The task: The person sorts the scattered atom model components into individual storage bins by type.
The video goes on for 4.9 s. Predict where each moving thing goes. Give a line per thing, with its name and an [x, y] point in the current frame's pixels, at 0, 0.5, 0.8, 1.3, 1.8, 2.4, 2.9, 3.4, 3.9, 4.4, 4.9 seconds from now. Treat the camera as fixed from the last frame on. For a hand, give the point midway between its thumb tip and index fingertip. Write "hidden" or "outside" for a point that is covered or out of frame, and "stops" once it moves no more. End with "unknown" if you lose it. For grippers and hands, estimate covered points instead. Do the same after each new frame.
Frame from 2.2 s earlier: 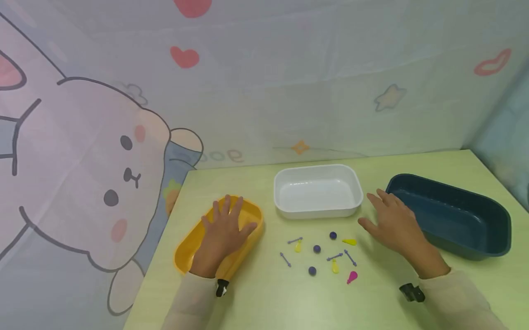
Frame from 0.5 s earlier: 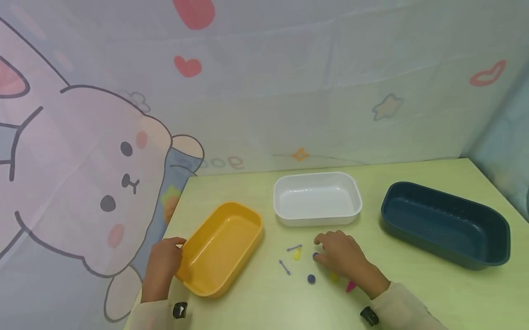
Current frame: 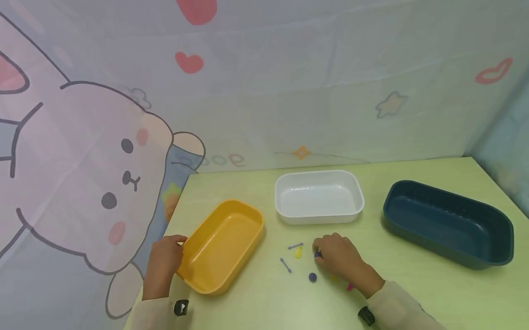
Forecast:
purple atom ball: [318, 255] [318, 254] [314, 251] [298, 245] [282, 240] [257, 238] [247, 233] [239, 233] [238, 243] [252, 241] [252, 241]
right hand: [312, 250] [313, 249] [308, 246] [294, 241] [277, 236] [254, 234] [246, 229] [238, 228] [238, 229] [246, 226] [263, 221]

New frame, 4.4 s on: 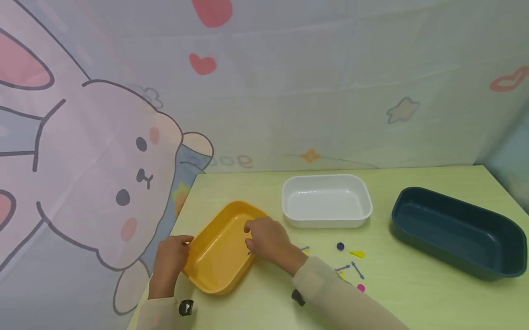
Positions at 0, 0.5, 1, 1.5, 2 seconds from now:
right hand: [248, 232] [266, 228] [280, 226] [298, 221] [314, 221]

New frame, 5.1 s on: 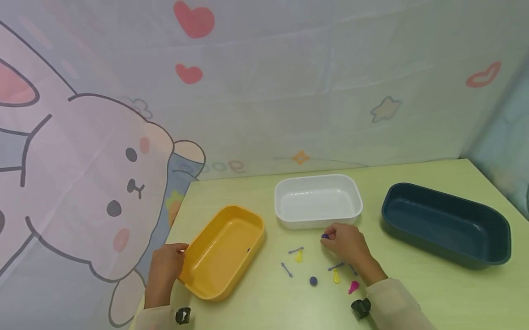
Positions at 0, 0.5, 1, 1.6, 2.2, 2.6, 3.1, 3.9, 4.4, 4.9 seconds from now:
purple atom ball: [325, 237] [304, 234] [279, 233] [255, 238] [241, 241] [226, 280] stops
right hand: [319, 234] [299, 231] [276, 231] [251, 236] [234, 240] [234, 237] [245, 235] [269, 235] [278, 246] [290, 258]

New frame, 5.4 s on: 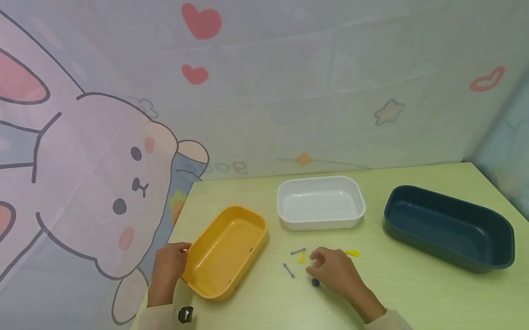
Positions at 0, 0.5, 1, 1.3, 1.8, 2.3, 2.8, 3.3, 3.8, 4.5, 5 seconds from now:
purple atom ball: [316, 282] [317, 278] [319, 273] [319, 272] [318, 269] [310, 254] [300, 242] [286, 232] [271, 233] [249, 232] [245, 232]
right hand: [304, 260] [310, 263] [314, 268] [314, 268] [313, 265] [305, 251] [295, 240] [282, 231] [267, 231] [248, 230] [243, 230]

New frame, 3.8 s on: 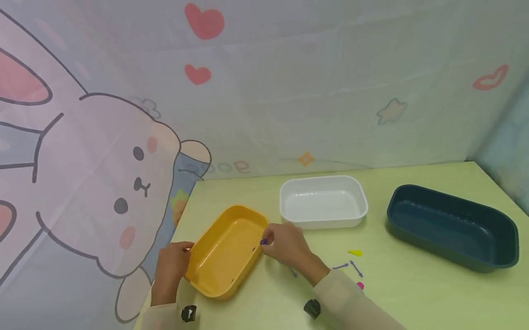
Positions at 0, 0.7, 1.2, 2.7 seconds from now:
purple atom ball: [264, 242] [243, 240] [239, 239] [234, 274]
right hand: [262, 240] [242, 237] [238, 236] [267, 229]

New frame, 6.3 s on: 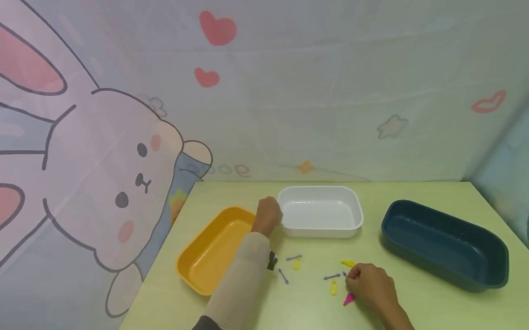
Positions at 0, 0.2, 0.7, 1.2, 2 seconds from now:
purple bond rod: [347, 277] [347, 276] [346, 271] [341, 254] [336, 219]
right hand: [343, 274] [345, 275] [344, 271] [339, 254] [333, 221]

